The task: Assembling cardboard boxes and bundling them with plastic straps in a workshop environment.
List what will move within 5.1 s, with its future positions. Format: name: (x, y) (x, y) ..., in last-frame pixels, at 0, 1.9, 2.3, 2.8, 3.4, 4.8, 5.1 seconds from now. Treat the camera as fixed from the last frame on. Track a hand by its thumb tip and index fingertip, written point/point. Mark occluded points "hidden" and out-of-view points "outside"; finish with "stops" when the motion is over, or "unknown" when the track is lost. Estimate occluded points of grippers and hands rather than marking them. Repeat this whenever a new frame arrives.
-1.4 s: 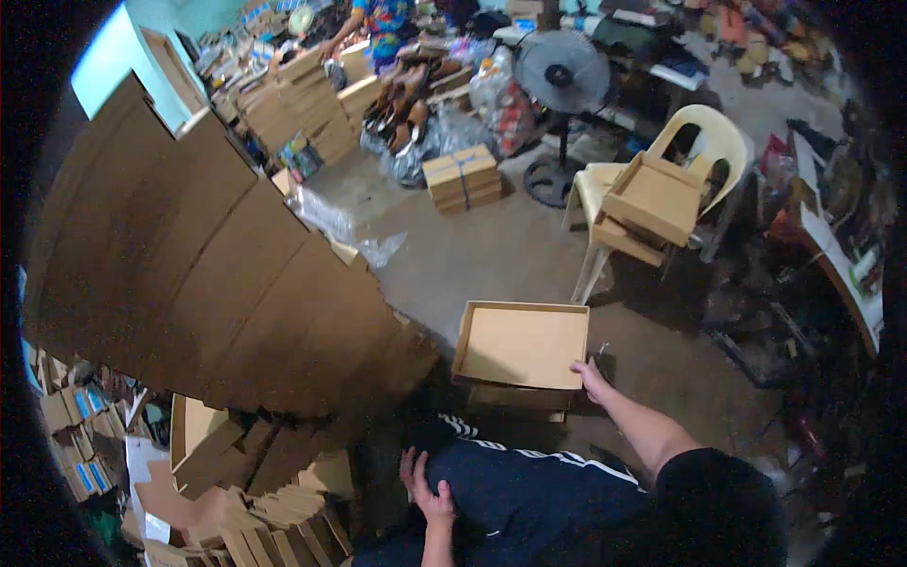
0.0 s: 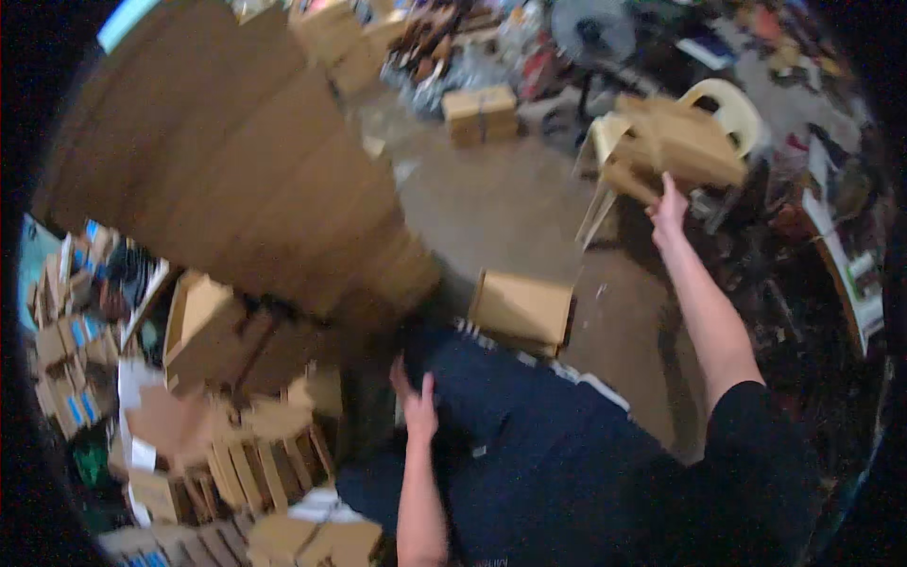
nested pair of cardboard trays: (522, 310) (515, 305) (502, 192) (675, 44) (725, 136) (712, 119) (712, 119)
left hand: (428, 373)/(401, 355) (445, 430)/(428, 411) (425, 378)/(412, 364) (423, 377)/(408, 368) (442, 394)/(429, 387) (447, 394)/(431, 385) (454, 390)/(439, 383)
right hand: (663, 172)/(660, 184) (529, 327)/(528, 326) (542, 253)/(543, 239) (664, 49)/(654, 31) (658, 98)/(657, 95) (685, 153)/(692, 171) (685, 166)/(686, 176)

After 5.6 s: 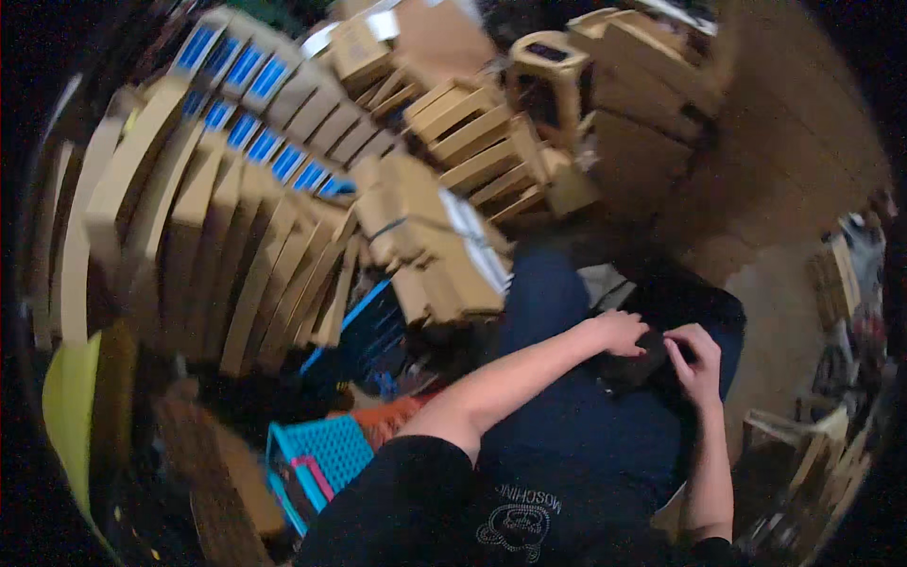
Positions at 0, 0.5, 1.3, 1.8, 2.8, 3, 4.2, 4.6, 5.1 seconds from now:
strapped bundle of flat cardboard blanks: (429, 238) (429, 238) (429, 238) (429, 238) (429, 238) (429, 238) (442, 233) (452, 230) (484, 210)
left hand: (646, 358)/(638, 328) (491, 211)/(469, 183) (423, 231)/(393, 191) (442, 212)/(405, 179) (441, 208)/(408, 174) (432, 218)/(400, 183) (432, 206)/(410, 177) (466, 207)/(428, 181) (471, 230)/(468, 163)
right hand: (673, 339)/(675, 332) (642, 329)/(646, 317) (630, 339)/(633, 326) (615, 344)/(620, 330) (616, 347)/(621, 333) (617, 348)/(622, 333) (460, 310)/(457, 249) (513, 273)/(484, 229) (575, 242)/(563, 180)

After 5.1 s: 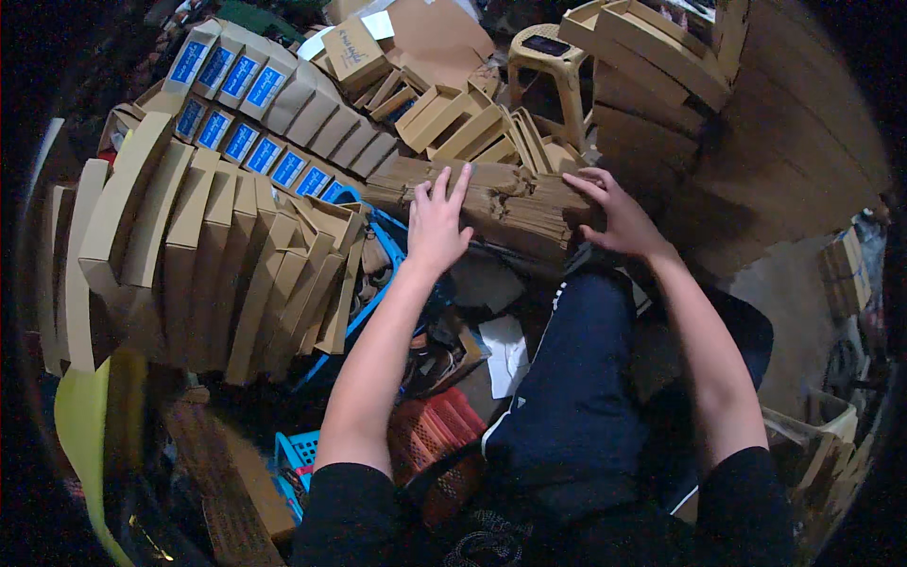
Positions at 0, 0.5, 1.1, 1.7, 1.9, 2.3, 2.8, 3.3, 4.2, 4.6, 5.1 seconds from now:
strapped bundle of flat cardboard blanks: (485, 210) (488, 201) (580, 230) (578, 226) (582, 222) (585, 206) (555, 207) (603, 234) (608, 261) (619, 262) (651, 263)
left hand: (472, 231)/(465, 163) (459, 218)/(460, 155) (565, 236)/(593, 175) (574, 236)/(605, 177) (571, 224)/(602, 166) (592, 227)/(583, 202) (585, 256)/(593, 259) (579, 272)/(570, 282) (494, 208)/(519, 207) (474, 176)/(529, 177) (329, 96)/(416, 33)
right hand: (578, 241)/(563, 177) (556, 232)/(556, 172) (666, 284)/(680, 222) (659, 295)/(690, 228) (656, 279)/(682, 210) (627, 242)/(643, 164) (643, 252)/(659, 181) (660, 292)/(704, 239) (661, 332)/(697, 289) (685, 364)/(732, 324) (709, 476)/(789, 443)

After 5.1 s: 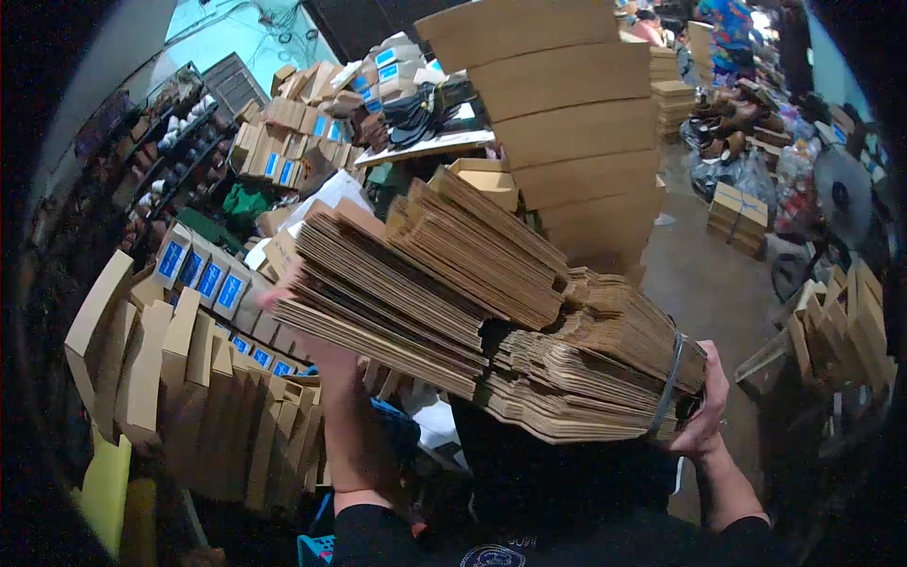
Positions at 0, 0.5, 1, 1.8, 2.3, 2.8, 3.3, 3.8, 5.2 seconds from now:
strapped bundle of flat cardboard blanks: (489, 319) (592, 302) (585, 353) (568, 383) (547, 389) stops
left hand: (298, 287)/(326, 250) (466, 4)/(435, 30) (692, 206)/(637, 223) (610, 245)/(603, 240) (550, 325)/(551, 314) (567, 380)/(561, 371) (559, 345)/(557, 342) (561, 367)/(570, 350) (562, 380)/(567, 364)
right hand: (641, 417)/(684, 344) (697, 458)/(741, 366) (715, 421)/(711, 411) (709, 370)/(695, 380) (698, 319)/(717, 294) (580, 371)/(588, 364) (583, 354)/(585, 353) (587, 353)/(585, 339) (590, 379)/(599, 376)

